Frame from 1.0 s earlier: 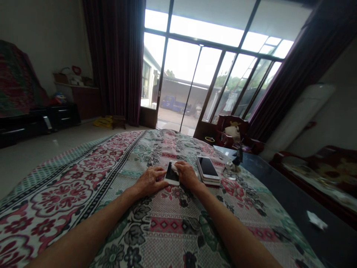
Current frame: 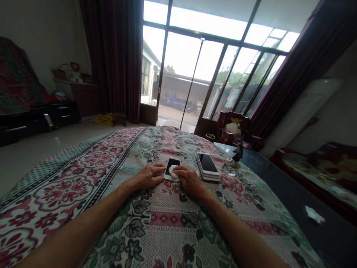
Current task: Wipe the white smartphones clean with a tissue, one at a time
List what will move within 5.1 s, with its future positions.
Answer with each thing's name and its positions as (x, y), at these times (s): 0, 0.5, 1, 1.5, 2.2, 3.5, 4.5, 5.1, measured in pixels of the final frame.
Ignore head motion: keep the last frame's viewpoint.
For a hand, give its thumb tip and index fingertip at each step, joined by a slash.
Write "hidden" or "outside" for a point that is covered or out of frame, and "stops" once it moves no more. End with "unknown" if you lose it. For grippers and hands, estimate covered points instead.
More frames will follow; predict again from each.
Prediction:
crumpled white tissue: (173, 172) (167, 175) (172, 175) (166, 176) (165, 175) (176, 169) (172, 160) (168, 163)
right hand: (179, 175)/(170, 175) (173, 180)/(163, 179) (176, 178)/(169, 178) (170, 182)/(164, 181) (167, 182)/(164, 181) (180, 174)/(173, 174) (175, 162)/(170, 161) (173, 165)/(167, 164)

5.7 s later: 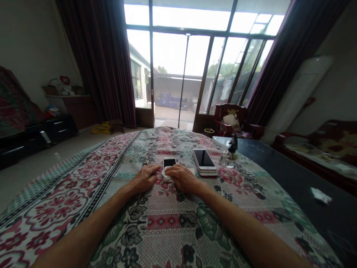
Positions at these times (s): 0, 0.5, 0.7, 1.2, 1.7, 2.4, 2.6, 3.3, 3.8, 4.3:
crumpled white tissue: (166, 175) (165, 176) (165, 178) (165, 181) (168, 182) (171, 172) (171, 167) (169, 159) (168, 169) (170, 172)
right hand: (172, 178)/(163, 178) (171, 180)/(164, 181) (169, 182)/(164, 183) (171, 183)/(167, 187) (176, 185)/(168, 189) (173, 174)/(169, 177) (173, 168)/(170, 172) (172, 160)/(172, 165) (171, 171)/(168, 175) (171, 176)/(168, 180)

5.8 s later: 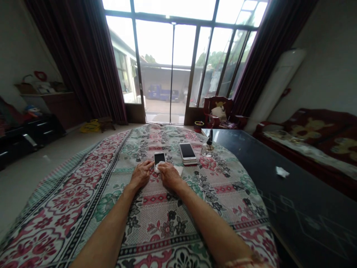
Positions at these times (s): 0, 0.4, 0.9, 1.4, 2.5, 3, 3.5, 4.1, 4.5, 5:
crumpled white tissue: (160, 166) (158, 166) (156, 156) (157, 156) (156, 173) (156, 157) (155, 163) (156, 175) (157, 178) (161, 159)
right hand: (160, 172)/(156, 172) (160, 170)/(157, 172) (159, 158)/(157, 158) (161, 158)/(158, 159) (160, 175)/(156, 176) (159, 159)/(157, 160) (159, 167)/(155, 167) (159, 179)/(153, 180) (161, 179)/(155, 181) (165, 161)/(160, 161)

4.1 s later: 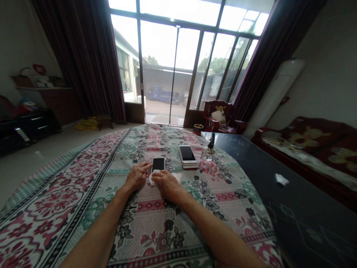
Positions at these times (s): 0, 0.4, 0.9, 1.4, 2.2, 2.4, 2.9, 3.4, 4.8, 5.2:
crumpled white tissue: (153, 179) (154, 182) (159, 161) (159, 170) (157, 169) (155, 160) (152, 168) (152, 178) (161, 169) (163, 168)
left hand: (145, 172)/(153, 165) (145, 172)/(154, 166) (145, 172)/(155, 166) (145, 172)/(154, 165) (145, 172)/(154, 165) (145, 170)/(153, 166) (146, 171)/(153, 166) (145, 171)/(154, 165) (159, 176)/(155, 162) (157, 179)/(156, 161)
right hand: (156, 183)/(150, 184) (159, 183)/(152, 185) (164, 163)/(158, 163) (162, 174)/(155, 172) (163, 172)/(155, 171) (159, 163)/(153, 161) (156, 172)/(149, 170) (155, 185)/(147, 184) (166, 172)/(159, 169) (169, 170)/(160, 167)

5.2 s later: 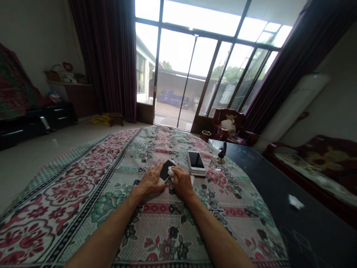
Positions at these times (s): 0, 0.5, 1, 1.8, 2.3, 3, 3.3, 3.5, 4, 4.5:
crumpled white tissue: (171, 171) (170, 167) (164, 170) (170, 168) (165, 167) (153, 173) (153, 178) (153, 180) (170, 170) (165, 165)
left hand: (164, 182)/(165, 163) (155, 180)/(157, 168) (154, 180)/(156, 169) (153, 181)/(155, 167) (154, 180)/(156, 169) (149, 179)/(156, 173) (148, 179)/(155, 172) (147, 179)/(156, 169) (154, 181)/(154, 166) (155, 181)/(156, 167)
right hand: (176, 175)/(168, 170) (175, 171)/(168, 164) (166, 174)/(161, 174) (176, 170)/(170, 165) (167, 169)/(163, 167) (156, 175)/(149, 173) (158, 181)/(149, 179) (159, 184)/(149, 182) (175, 171)/(167, 171) (170, 167)/(164, 166)

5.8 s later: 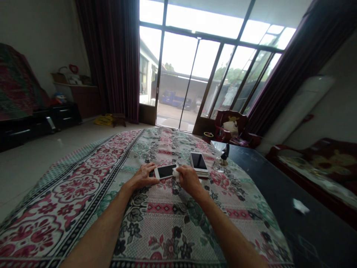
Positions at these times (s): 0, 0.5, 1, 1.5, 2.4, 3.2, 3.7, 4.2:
crumpled white tissue: (176, 173) (171, 168) (163, 174) (170, 170) (171, 167) (155, 174) (158, 189) (176, 167)
right hand: (181, 175)/(175, 174) (173, 171)/(169, 169) (166, 180)/(159, 178) (176, 172)/(169, 169) (174, 171)/(169, 170) (159, 180)/(153, 178) (164, 187)/(158, 189) (181, 170)/(174, 165)

